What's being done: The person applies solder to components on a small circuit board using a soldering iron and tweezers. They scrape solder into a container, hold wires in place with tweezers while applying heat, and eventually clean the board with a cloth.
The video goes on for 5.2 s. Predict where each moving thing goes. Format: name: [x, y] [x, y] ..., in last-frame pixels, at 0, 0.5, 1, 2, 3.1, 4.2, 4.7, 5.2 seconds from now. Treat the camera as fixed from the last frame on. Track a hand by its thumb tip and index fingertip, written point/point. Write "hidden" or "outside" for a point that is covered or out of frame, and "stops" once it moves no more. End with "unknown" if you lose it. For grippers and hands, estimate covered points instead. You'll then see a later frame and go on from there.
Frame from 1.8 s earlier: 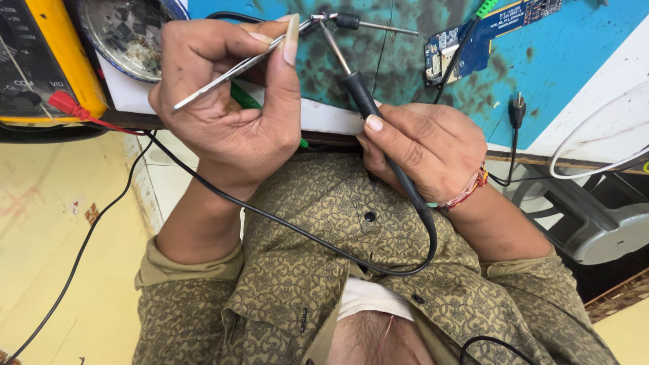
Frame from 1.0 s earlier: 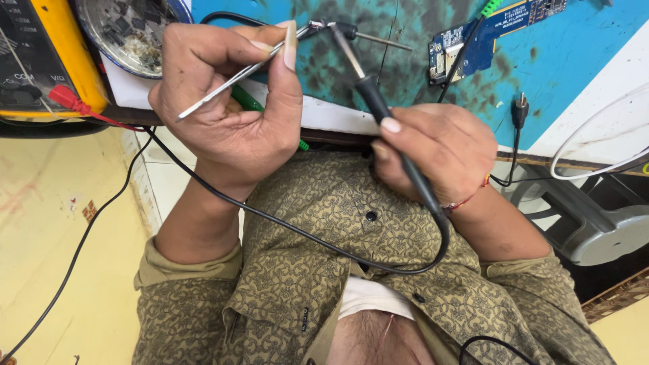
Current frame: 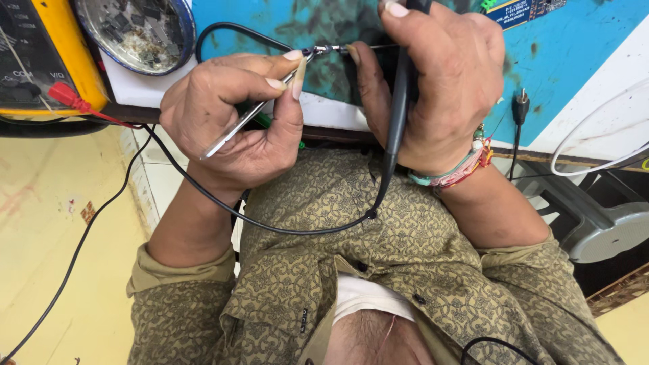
black-handled soldering iron: [406, 56] [403, 57] [400, 99] [372, 120] [368, 114] [371, 122] [379, 53] [378, 52]
metal probe tip with black collar: [356, 49] [352, 49] [348, 40] [339, 21] [333, 16] stops
left hand: [300, 73]/[266, 77] [302, 82]/[268, 90] [298, 80]/[265, 82] [296, 73]/[262, 77] [294, 69]/[252, 74] [290, 67]/[251, 72] [290, 71]/[252, 72] [292, 75]/[256, 74]
right hand: [379, 59]/[397, 15] [378, 60]/[397, 16] [394, 153]/[400, 112] [372, 139]/[378, 133] [371, 135]/[375, 130] [373, 140]/[383, 130] [352, 65]/[373, 7] [353, 52]/[374, 2]

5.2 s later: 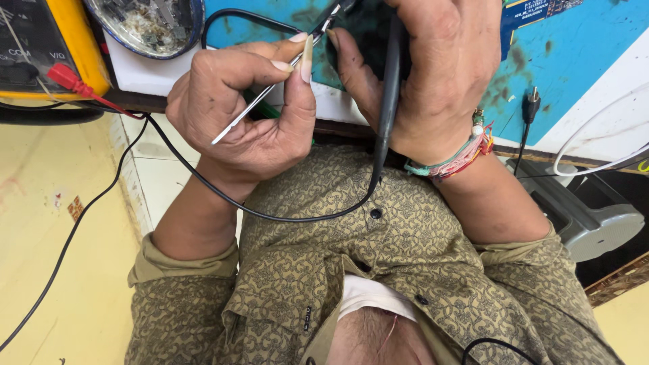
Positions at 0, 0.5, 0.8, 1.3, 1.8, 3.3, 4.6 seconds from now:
black-handled soldering iron: [394, 46] [402, 46] [419, 34] [382, 112] [378, 105] [373, 104] [369, 97]
silver metal tweezers: [265, 92] [262, 93] [258, 91] [256, 93] [261, 94] [253, 87] [245, 77]
left hand: [306, 66]/[270, 63] [303, 63]/[269, 61] [300, 59]/[262, 58] [301, 58]/[262, 60] [303, 62]/[265, 61] [298, 59]/[255, 58] [292, 46]/[245, 49]
right hand: [366, 46]/outside [371, 41]/outside [393, 97]/[414, 33] [384, 128]/[384, 115] [382, 124]/[380, 110] [376, 123]/[373, 111] [371, 118]/[367, 103]

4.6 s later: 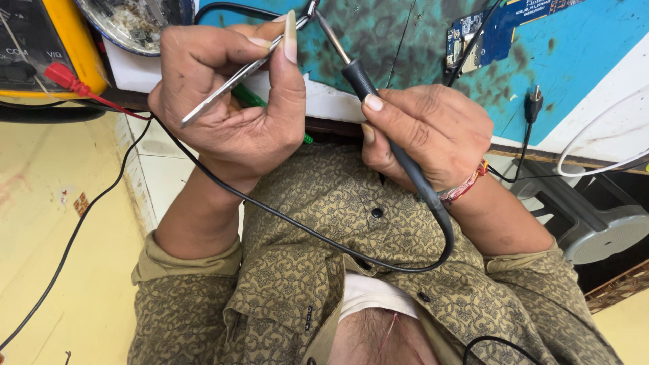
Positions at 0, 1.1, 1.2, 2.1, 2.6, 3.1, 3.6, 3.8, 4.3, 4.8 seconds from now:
black-handled soldering iron: [369, 93] [407, 80] [413, 71] [414, 34] [410, 32] [474, 48] hidden hidden hidden hidden
silver metal tweezers: [244, 73] [245, 74] [246, 74] [256, 87] [248, 84] [225, 77] [282, 84] [305, 88] [264, 69] [298, 72]
green test probe with black lead: [250, 98] [250, 98] [250, 98] [250, 98] [250, 98] [250, 98] [250, 98] [250, 98] [250, 98] [268, 106]
left hand: [291, 42]/[245, 44] [290, 45]/[246, 45] [291, 47]/[248, 46] [303, 59]/[268, 62] [294, 61]/[252, 58] [273, 49]/[221, 39] [293, 71]/[274, 59] [302, 79]/[283, 60] [269, 68]/[228, 45] [326, 105]/[338, 91]
right hand: [371, 115]/[367, 100] [374, 147]/[391, 97] [375, 129]/[395, 89] [369, 32]/outside [367, 29]/outside [435, 29]/outside outside outside outside [404, 103]/[392, 54]

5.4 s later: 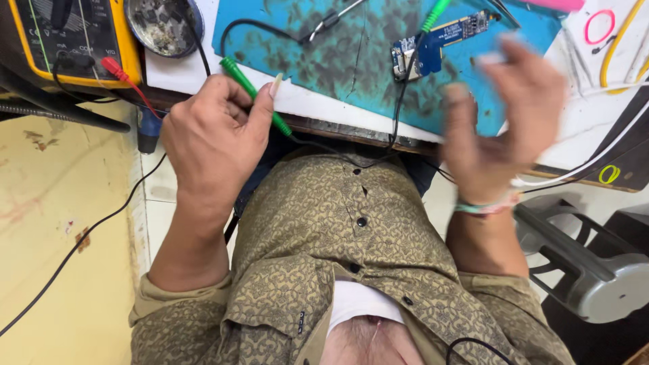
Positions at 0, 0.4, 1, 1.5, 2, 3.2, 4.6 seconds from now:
silver metal tweezers: [414, 47] [549, 37] stops
green test probe with black lead: [251, 91] [262, 91] [274, 85] [291, 31] [343, 99] [349, 109] [348, 110]
metal probe tip with black collar: [331, 19] [336, 4] outside [383, 33] [420, 78] [442, 57] [421, 98]
left hand: [276, 89]/[244, 110] [281, 97]/[260, 108] [293, 94]/[295, 106] [302, 56]/[319, 50] [347, 114]/[347, 85] [349, 118]/[349, 82] [339, 121]/[339, 85]
right hand: [459, 86]/[488, 62] [297, 160]/[320, 140] [303, 160]/[311, 151] [315, 194]/[323, 181] [424, 97]/[431, 43] [433, 75]/[444, 36] [408, 115]/[434, 60]

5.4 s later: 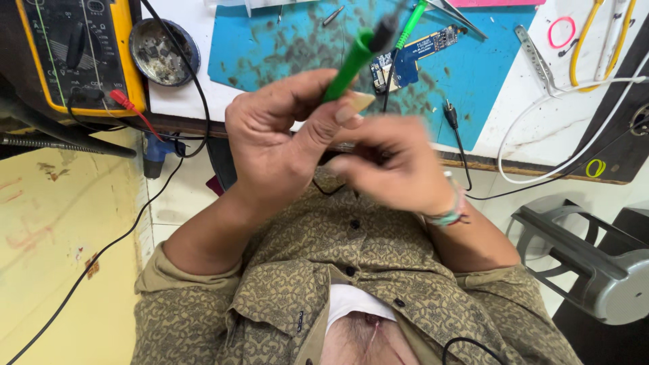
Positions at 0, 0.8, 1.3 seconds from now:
green test probe with black lead: [343, 79] [367, 117] [348, 111]
metal probe tip with black collar: [383, 35] [416, 103] [386, 94]
left hand: [346, 111]/[347, 85] [361, 125]/[365, 98] [352, 117]/[351, 99]
right hand: [344, 163]/[340, 142] [435, 102]/[427, 88] [395, 96]/[387, 97]

